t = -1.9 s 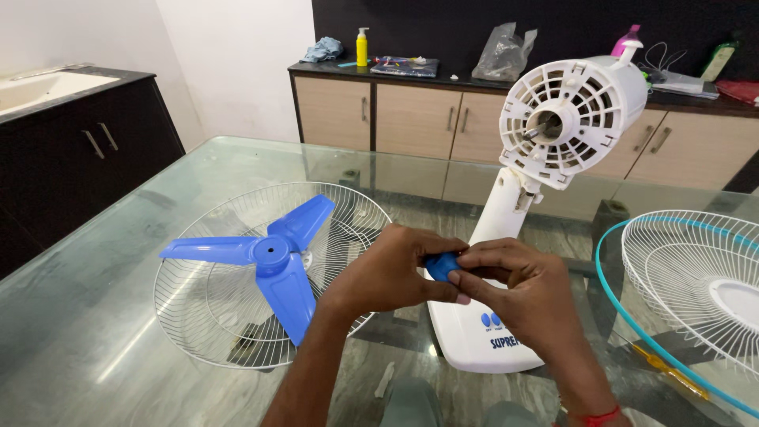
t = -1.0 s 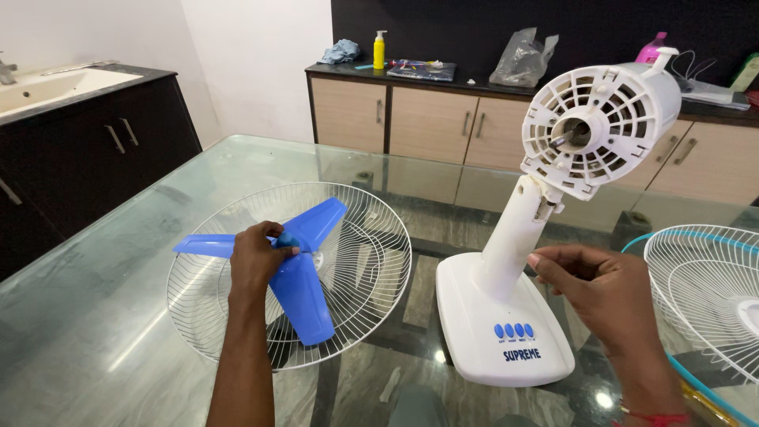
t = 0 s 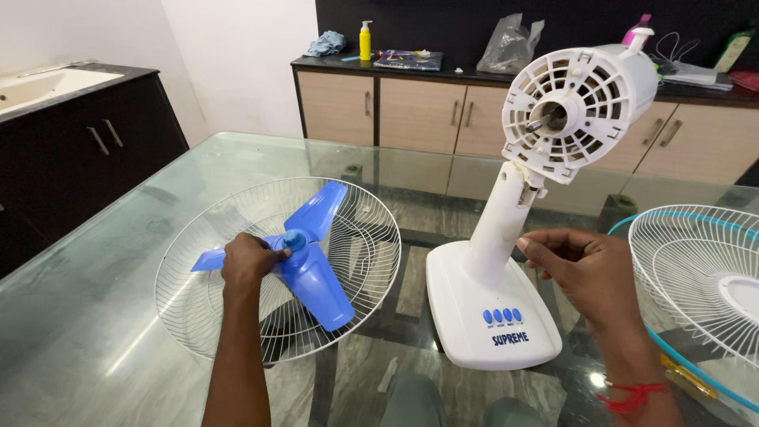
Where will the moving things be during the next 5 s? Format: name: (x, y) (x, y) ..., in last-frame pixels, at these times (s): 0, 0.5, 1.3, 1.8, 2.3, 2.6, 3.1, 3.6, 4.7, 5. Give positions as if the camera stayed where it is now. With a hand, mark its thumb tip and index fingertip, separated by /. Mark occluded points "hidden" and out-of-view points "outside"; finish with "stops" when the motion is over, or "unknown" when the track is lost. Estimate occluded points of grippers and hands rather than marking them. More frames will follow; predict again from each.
white table fan body: (510, 202) (510, 202) (505, 200) (502, 204) (500, 211) (498, 213) (501, 207) (518, 206) (515, 208) (524, 214)
left hand: (289, 254)/(266, 254) (380, 216)/(356, 194) (496, 241)/(493, 203) (492, 247)/(483, 211) (501, 256)/(477, 220) (502, 261)/(474, 225) (518, 218)/(474, 169) (528, 166)/(497, 118) (544, 216)/(504, 135) (547, 224)/(505, 139)
right hand: (525, 246)/(528, 239) (513, 242)/(548, 200) (502, 227)/(524, 195) (491, 243)/(517, 196) (498, 241)/(505, 215) (501, 242)/(506, 207) (566, 205)/(600, 160) (577, 204)/(643, 132) (589, 212)/(639, 134) (623, 206)/(636, 169)

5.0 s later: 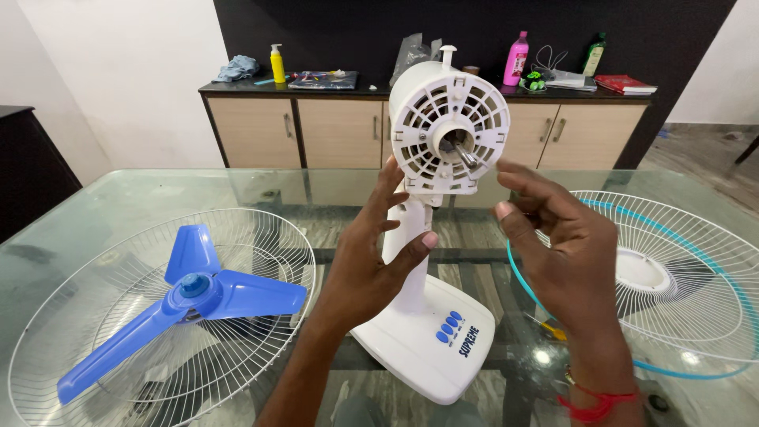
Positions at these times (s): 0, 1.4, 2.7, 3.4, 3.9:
yellow screwdriver: (550, 330) (550, 330) (577, 347) (623, 226) (520, 187)
left hand: (436, 238)/(388, 158) (447, 263)/(393, 169) (454, 258)/(401, 165) (451, 255)/(397, 163) (439, 240)/(384, 159)
right hand: (499, 211)/(505, 176) (671, 325)/(695, 319) (568, 368)/(557, 339) (603, 216)/(591, 215) (500, 182)/(506, 162)

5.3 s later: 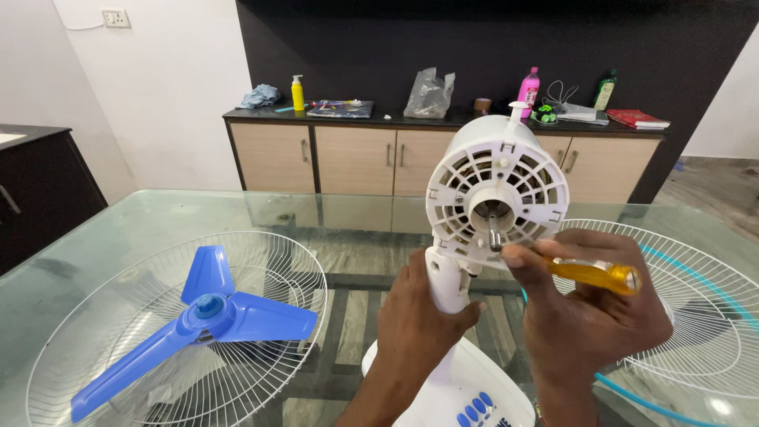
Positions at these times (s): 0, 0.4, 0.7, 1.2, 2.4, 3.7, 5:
white table fan body: (448, 275) (452, 280) (441, 280) (447, 275) (444, 271) (439, 261) (444, 257)
yellow screwdriver: (575, 269) (532, 290) (580, 276) (561, 286) (642, 287) (562, 258) (516, 234)
left hand: (480, 310)/(433, 258) (471, 316)/(434, 263) (460, 320)/(434, 253) (469, 316)/(436, 242) (465, 296)/(395, 201) (470, 252)/(417, 173) (452, 244)/(415, 181)
right hand: (513, 237)/(549, 244) (487, 233)/(531, 276) (522, 226)/(553, 255) (516, 228)/(545, 258) (668, 295)/(618, 245) (529, 241)/(585, 243) (492, 234)/(546, 251)

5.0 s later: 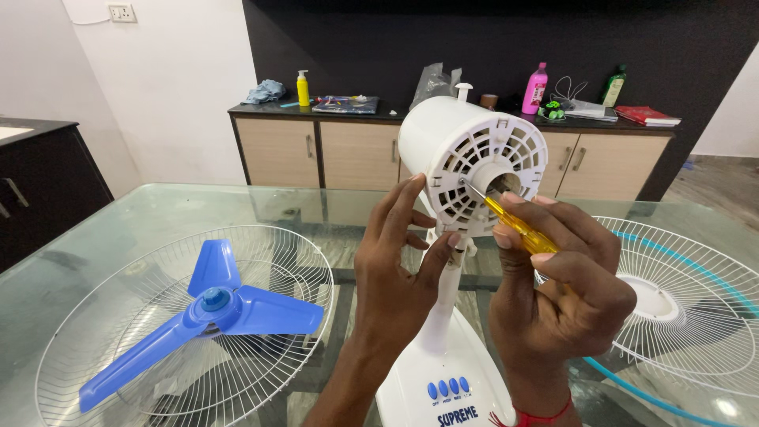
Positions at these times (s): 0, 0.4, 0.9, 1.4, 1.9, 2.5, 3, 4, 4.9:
left hand: (456, 239)/(420, 175) (455, 239)/(420, 176) (457, 240)/(421, 176) (457, 232)/(420, 175) (454, 233)/(421, 178) (453, 231)/(423, 175) (456, 234)/(427, 176) (454, 231)/(423, 175) (463, 252)/(450, 185)
right hand: (497, 228)/(553, 245) (495, 229)/(549, 246) (492, 227)/(549, 238) (522, 241)/(600, 245) (527, 239)/(606, 264) (518, 246)/(579, 250) (517, 244)/(593, 259) (520, 248)/(582, 256) (522, 246)/(563, 266)

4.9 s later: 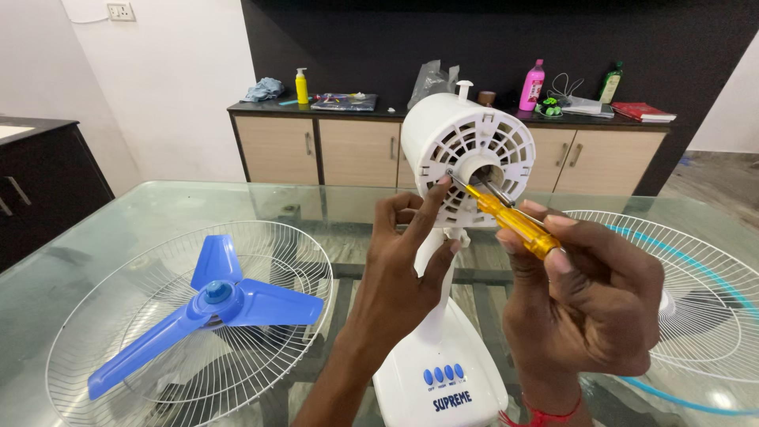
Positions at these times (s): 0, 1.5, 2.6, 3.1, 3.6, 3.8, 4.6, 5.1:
left hand: (460, 245)/(447, 179) (469, 255)/(448, 176) stops
right hand: (516, 238)/(556, 257) (508, 242)/(546, 253) (491, 253)/(547, 260) (498, 254)/(536, 259) (510, 247)/(551, 255) (504, 248)/(541, 259) (516, 243)/(560, 247) (499, 245)/(545, 253)

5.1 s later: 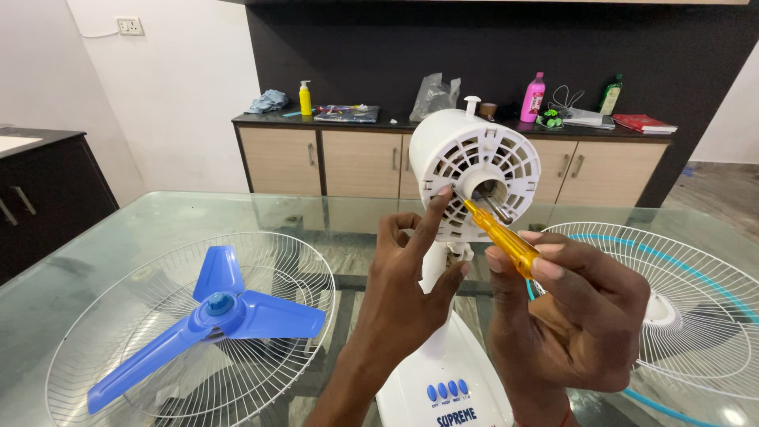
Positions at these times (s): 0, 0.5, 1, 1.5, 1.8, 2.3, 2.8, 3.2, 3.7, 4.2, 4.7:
right hand: (496, 255)/(541, 264) (495, 261)/(543, 268) (491, 260)/(545, 255) (495, 258)/(536, 257) (495, 253)/(541, 245) (492, 256)/(532, 248) (503, 252)/(537, 251) (495, 255)/(539, 252) (504, 254)/(550, 248) stops

